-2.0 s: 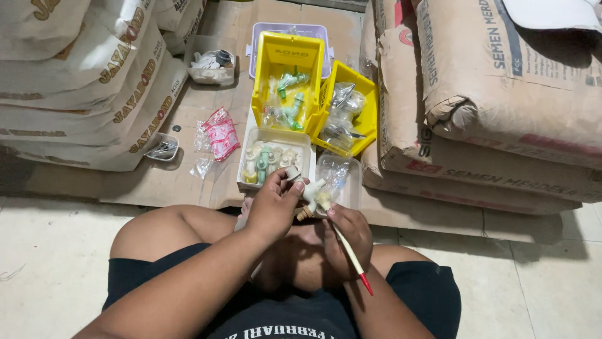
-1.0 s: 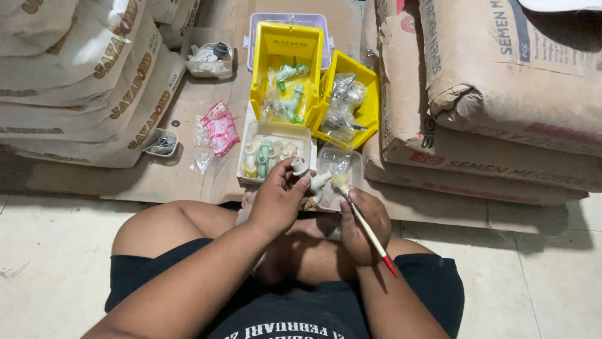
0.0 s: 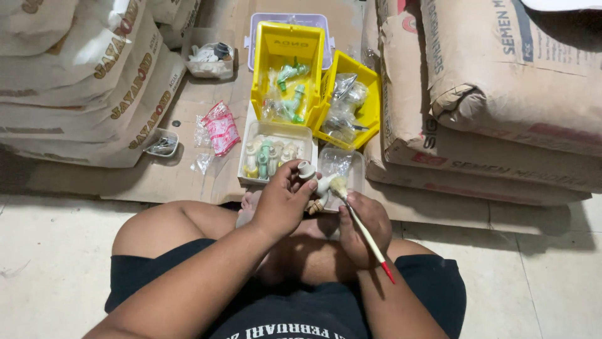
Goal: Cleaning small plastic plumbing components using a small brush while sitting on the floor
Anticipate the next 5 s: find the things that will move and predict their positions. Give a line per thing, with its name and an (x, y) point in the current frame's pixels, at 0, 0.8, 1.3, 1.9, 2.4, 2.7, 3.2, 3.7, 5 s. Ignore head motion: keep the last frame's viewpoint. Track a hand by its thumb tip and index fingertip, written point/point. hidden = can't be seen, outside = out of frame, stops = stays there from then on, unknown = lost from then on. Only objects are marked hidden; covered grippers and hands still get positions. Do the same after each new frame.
white plastic faucet: (317, 184) (309, 189) (308, 189) (309, 190) (312, 195) (309, 191) (308, 193) (309, 190) (312, 182)
paintbrush with red-tipped handle: (363, 229) (360, 228) (357, 226) (357, 219) (356, 230) (356, 230) (352, 231) (347, 230) (356, 223)
left hand: (314, 184)/(306, 163) (302, 187)/(294, 167) (302, 189)/(295, 169) (303, 196)/(295, 179) (304, 199)/(297, 181) (302, 196)/(293, 178) (301, 196)/(294, 178) (300, 193)/(293, 174) (305, 185)/(298, 164)
right hand: (340, 206)/(346, 197) (339, 205)/(344, 196) (334, 206)/(339, 197) (336, 204)/(336, 192) (334, 211)/(338, 198) (334, 211)/(337, 197) (334, 213)/(335, 194) (330, 212)/(327, 195) (340, 205)/(339, 188)

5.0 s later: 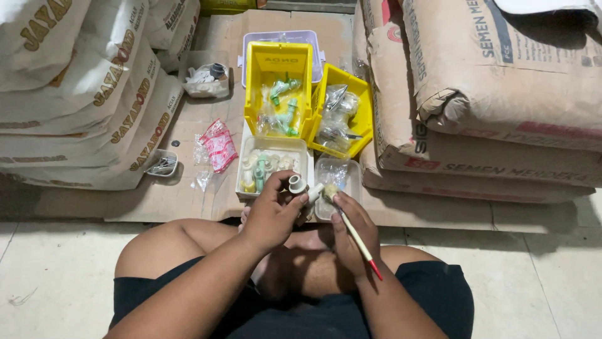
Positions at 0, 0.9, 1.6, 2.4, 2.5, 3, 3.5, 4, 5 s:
white plastic faucet: (308, 193) (315, 193) (328, 208) (317, 185) (320, 187) (320, 189) (325, 192) (325, 200) (313, 206)
paintbrush with red-tipped handle: (353, 232) (360, 222) (357, 220) (375, 227) (370, 229) (366, 228) (387, 216) (376, 229) (360, 235)
left hand: (301, 197)/(293, 177) (309, 198)/(294, 183) (326, 205)/(329, 196) (314, 188)/(315, 177) (317, 190)/(317, 178) (319, 191)/(321, 177) (324, 199)/(324, 180) (329, 210)/(333, 186) (306, 217)/(314, 197)
right hand: (336, 214)/(335, 198) (347, 208)/(339, 204) (342, 208)/(335, 202) (349, 207)/(369, 210) (344, 208)/(363, 211) (334, 214)/(349, 213) (360, 202)/(374, 203) (342, 218)/(359, 215) (325, 232)/(340, 225)

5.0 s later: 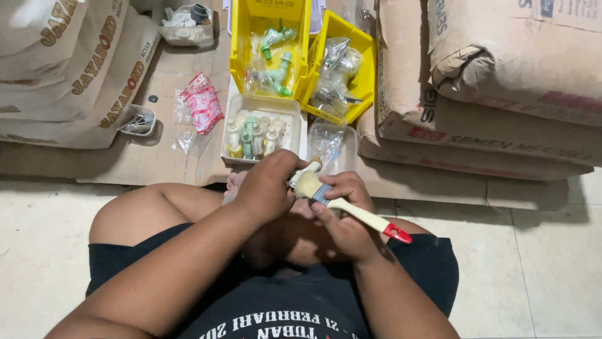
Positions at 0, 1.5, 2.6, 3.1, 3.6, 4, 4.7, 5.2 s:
white plastic faucet: (302, 174) (305, 174) (303, 172) (305, 173) (301, 160) (303, 162) (310, 170) (310, 168)
paintbrush with red-tipped handle: (351, 209) (364, 204) (364, 197) (373, 191) (375, 189) (359, 203) (370, 197) (370, 196)
left hand: (294, 186)/(303, 165) (296, 187)/(304, 171) (295, 184)/(300, 169) (296, 185)/(302, 168) (300, 170)/(298, 152) (295, 169)/(299, 155) (296, 183)/(307, 168) (301, 176)/(311, 159)
right hand: (314, 204)/(330, 197) (327, 190)/(343, 190) (331, 185)/(344, 185) (342, 176)/(352, 179) (351, 172)/(360, 171) (326, 187)/(350, 180) (339, 180)/(355, 179) (340, 180)/(355, 177)

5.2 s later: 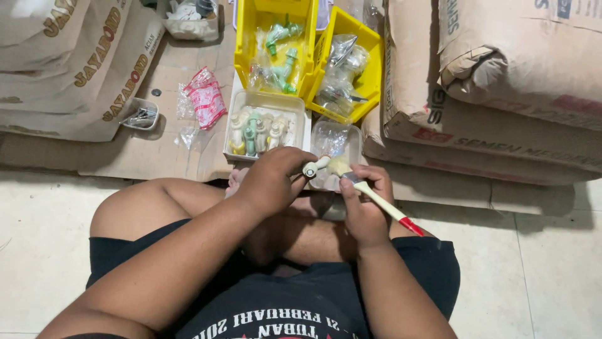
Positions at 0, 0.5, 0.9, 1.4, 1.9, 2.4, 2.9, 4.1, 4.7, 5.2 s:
white plastic faucet: (314, 167) (310, 167) (314, 174) (318, 185) (321, 187) (321, 184) (321, 182) (325, 175) (321, 178) (322, 170)
paintbrush with red-tipped handle: (374, 197) (367, 199) (363, 201) (365, 198) (364, 196) (364, 194) (362, 193) (382, 195) stops
left hand: (305, 175)/(316, 158) (307, 175)/(313, 156) (312, 182)/(317, 169) (309, 189)/(326, 172) (310, 187)/(332, 174) (313, 188)/(321, 159) (313, 183)/(324, 170) (315, 181)/(323, 165) (314, 182)/(318, 169) (316, 179)/(320, 163)
right hand: (345, 180)/(360, 177) (335, 181)/(349, 175) (327, 185)/(339, 167) (330, 187)/(329, 169) (329, 186)/(328, 170) (331, 185)/(327, 172) (331, 186)/(327, 173) (351, 177)/(353, 179) (357, 178)/(356, 181) (356, 179)/(353, 180)

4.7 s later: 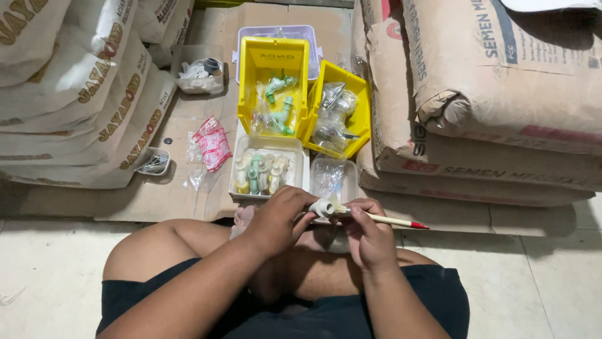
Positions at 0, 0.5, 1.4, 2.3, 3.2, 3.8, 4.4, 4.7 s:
white plastic faucet: (321, 209) (321, 202) (314, 196) (312, 202) (316, 204) (317, 209) (314, 209) (311, 206)
paintbrush with red-tipped handle: (378, 218) (379, 219) (369, 239) (370, 239) (366, 236) (360, 240) (365, 230) (361, 234)
left hand: (314, 213)/(317, 201) (316, 210)/(319, 195) (314, 205)/(312, 185) (317, 206)/(311, 194) (322, 209)/(313, 197) stops
right hand: (355, 208)/(354, 210) (353, 208)/(351, 209) (337, 219)/(347, 212) (340, 216)/(345, 208) (334, 212)/(339, 206) (330, 218)/(335, 212) (334, 211)/(339, 206) (329, 215)/(333, 209)

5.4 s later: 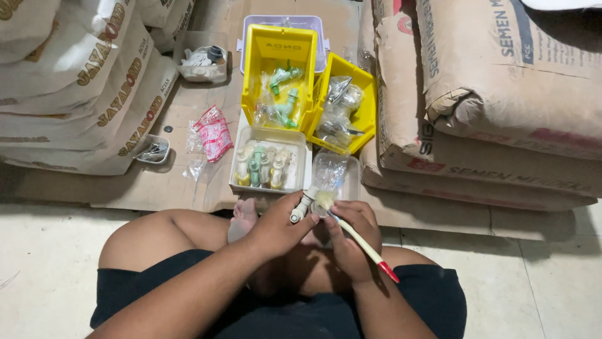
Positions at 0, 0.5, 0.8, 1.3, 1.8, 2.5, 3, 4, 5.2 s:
white plastic faucet: (302, 206) (300, 208) (298, 207) (302, 203) (302, 192) (300, 199) (298, 200) (307, 217) (316, 214)
paintbrush with red-tipped handle: (357, 236) (361, 238) (363, 241) (361, 233) (364, 235) (362, 230) (364, 240) (375, 230) (389, 214)
left hand: (318, 215)/(319, 204) (310, 206)/(309, 193) (311, 207)/(309, 186) (310, 206)/(308, 190) (307, 194)/(294, 180) (309, 197)/(301, 189) (304, 200)/(293, 184) (304, 226)/(317, 209) (313, 223)/(324, 214)
right hand: (329, 219)/(332, 209) (331, 216)/(336, 211) (332, 218)/(337, 209) (331, 213)/(337, 207) (336, 214)/(343, 204) (333, 209)/(339, 203) (333, 215)/(338, 206) (342, 212)/(346, 204) (366, 201)/(364, 197)

